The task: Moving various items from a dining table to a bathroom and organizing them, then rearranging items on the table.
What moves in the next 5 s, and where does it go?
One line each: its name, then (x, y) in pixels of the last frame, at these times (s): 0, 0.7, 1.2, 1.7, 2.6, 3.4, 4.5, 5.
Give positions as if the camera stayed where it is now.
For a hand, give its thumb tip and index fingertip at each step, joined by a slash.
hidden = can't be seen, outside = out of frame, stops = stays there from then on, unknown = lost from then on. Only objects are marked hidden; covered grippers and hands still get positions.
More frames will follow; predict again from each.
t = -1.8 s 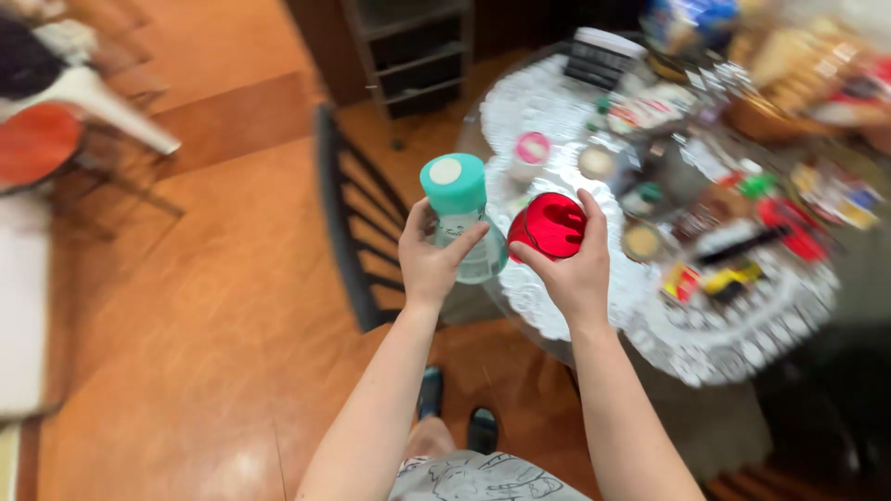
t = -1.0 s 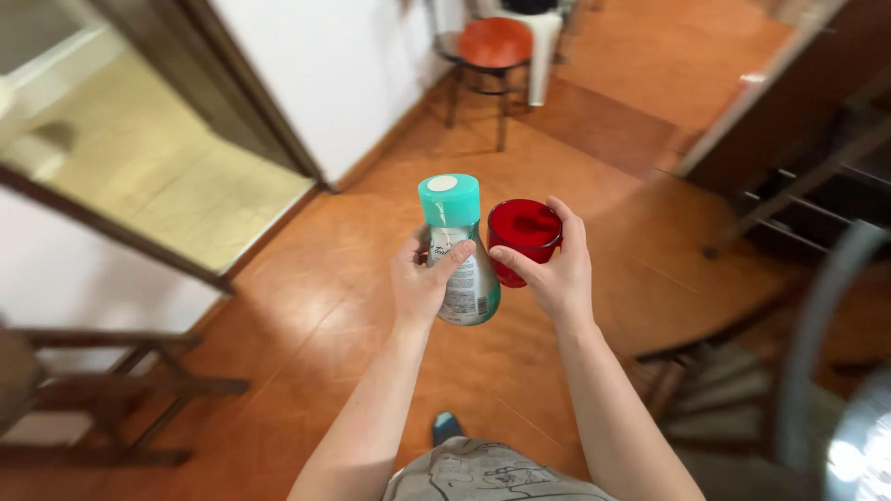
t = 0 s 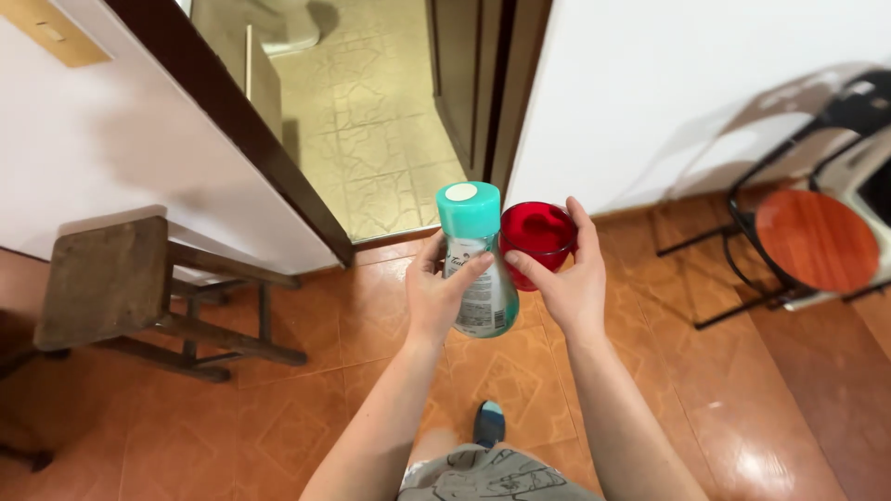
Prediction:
clear bottle with teal cap: (476, 259) outside outside outside outside outside outside outside
red translucent cup: (536, 242) outside outside outside outside outside outside outside
left hand: (487, 258)/(467, 229) (393, 49)/(381, 42) outside outside outside outside outside/(134, 4) outside
right hand: (510, 258)/(573, 200) (409, 49)/(445, 3) outside outside outside outside outside outside

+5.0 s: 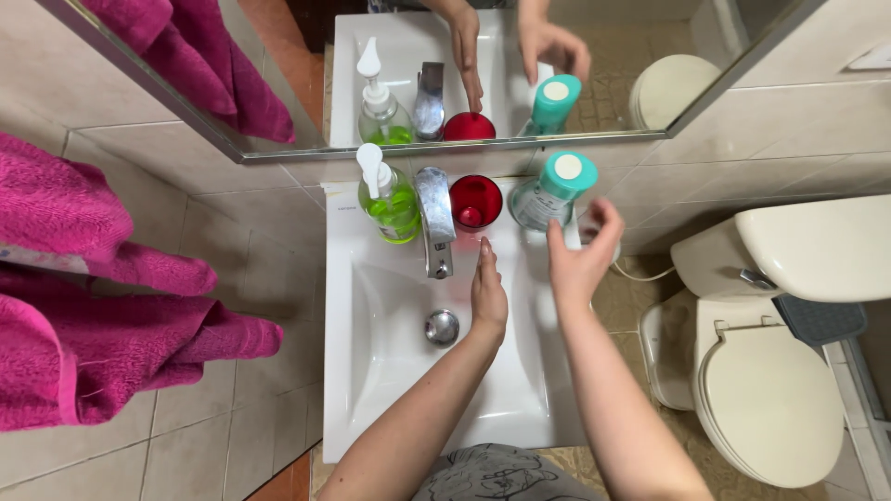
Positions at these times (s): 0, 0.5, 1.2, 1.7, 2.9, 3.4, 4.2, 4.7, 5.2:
clear bottle with teal cap: (551, 193) (571, 192) (687, 240) (823, 221) (812, 206) (812, 206) hidden hidden hidden
left hand: (484, 251)/(483, 239) (515, 227)/(528, 224) (637, 239)/(636, 226) (787, 206)/(788, 204) (808, 167)/(836, 162) (459, 253)/(513, 199) outside outside outside
right hand: (552, 222)/(591, 205) (542, 216)/(598, 182) (646, 244)/(710, 229) (798, 220)/(859, 218) (885, 205)/outside (553, 223)/(530, 189) outside outside outside

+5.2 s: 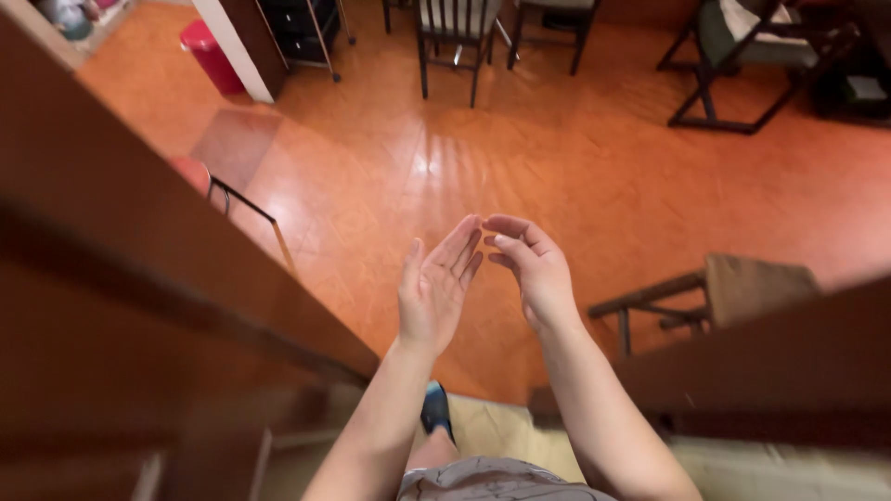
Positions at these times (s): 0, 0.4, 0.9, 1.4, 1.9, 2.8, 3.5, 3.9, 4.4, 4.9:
small flat white case with green label: hidden hidden hidden outside outside outside outside outside outside (540, 4)
left hand: (413, 238)/(470, 216) (345, 114)/(397, 109) (358, 12)/(399, 14) outside outside outside outside outside outside outside
right hand: (501, 237)/(493, 219) (421, 130)/(415, 119) (419, 31)/(413, 25) outside outside outside outside outside outside (538, 16)/(555, 23)

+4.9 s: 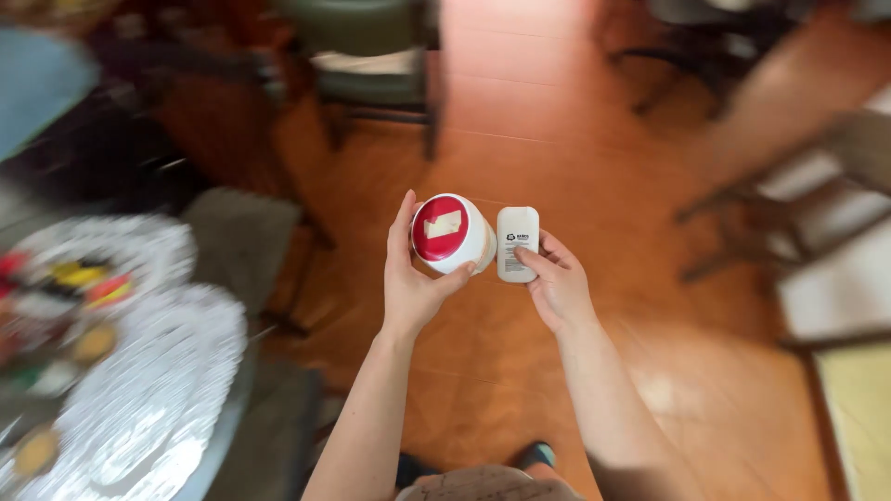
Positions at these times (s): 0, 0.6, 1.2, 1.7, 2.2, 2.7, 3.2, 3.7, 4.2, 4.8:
white jar with pink lid: (452, 234) (888, 386) outside outside outside outside outside outside outside outside
small flat white case with green label: (518, 244) outside outside outside outside outside outside outside outside outside
left hand: (472, 269)/(410, 195) outside/(885, 315) outside outside outside outside outside outside outside outside
right hand: (522, 250)/(519, 227) outside outside outside outside outside outside outside outside outside

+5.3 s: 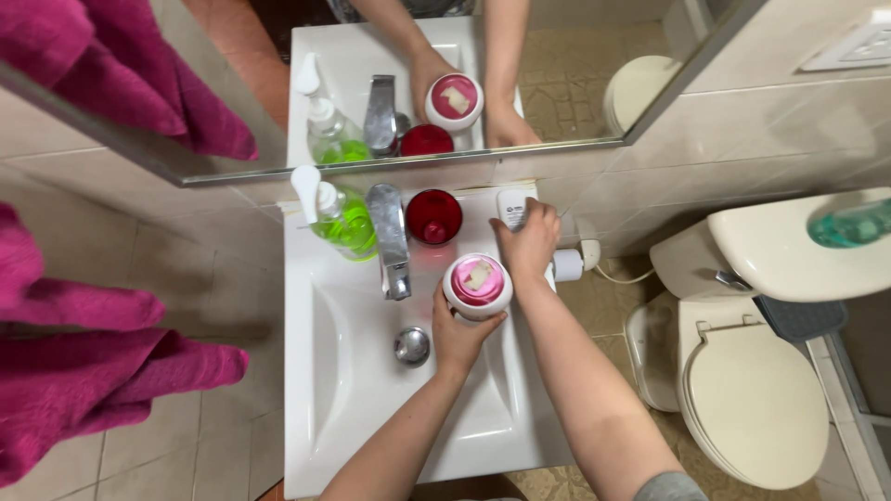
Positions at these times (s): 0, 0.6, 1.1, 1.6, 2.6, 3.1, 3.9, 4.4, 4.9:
white jar with pink lid: (477, 287) (275, 303) (250, 225) (263, 220) (238, 143) stops
small flat white case with green label: (512, 209) (483, 220) stops
green soap pump bottle: (341, 220) (341, 220) (323, 217) (314, 335) (421, 197) (424, 153) stops
left hand: (505, 315)/(450, 274) (333, 322)/(277, 296) (301, 248)/(242, 225) (315, 241)/(254, 221) (345, 261)/(304, 209) (447, 257)/(437, 213) (416, 239)/(418, 217) (376, 240)/(381, 223) (105, 260)/(117, 233)
right hand: (493, 222)/(528, 201) (326, 224)/(337, 208) (289, 212)/(307, 181) (309, 322)/(326, 286) (440, 196)/(459, 153) (484, 243)/(497, 210) (489, 186)/(501, 176) (448, 188)/(448, 197) (170, 235)/(185, 269)

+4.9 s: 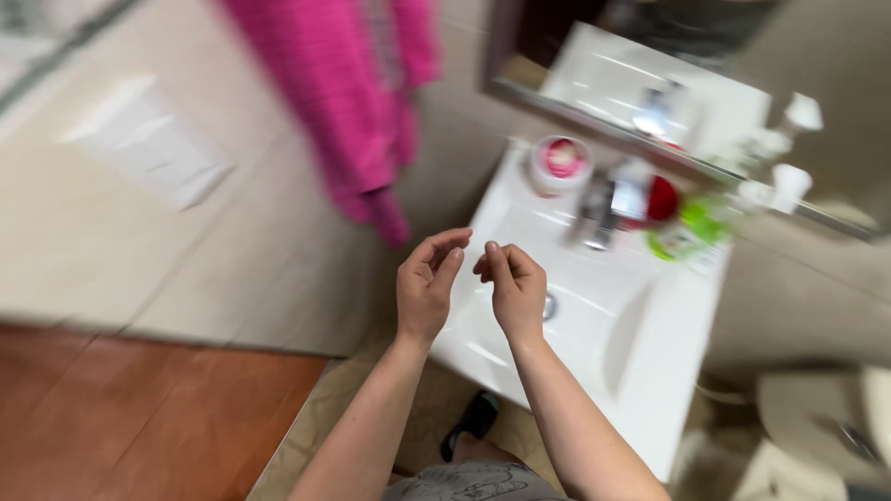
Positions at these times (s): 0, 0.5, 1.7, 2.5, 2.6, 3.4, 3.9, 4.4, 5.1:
left hand: (458, 252)/(464, 234) (231, 189)/(182, 155) outside outside outside outside outside outside outside
right hand: (493, 244)/(485, 273) (227, 152)/(210, 123) outside outside outside outside outside outside outside

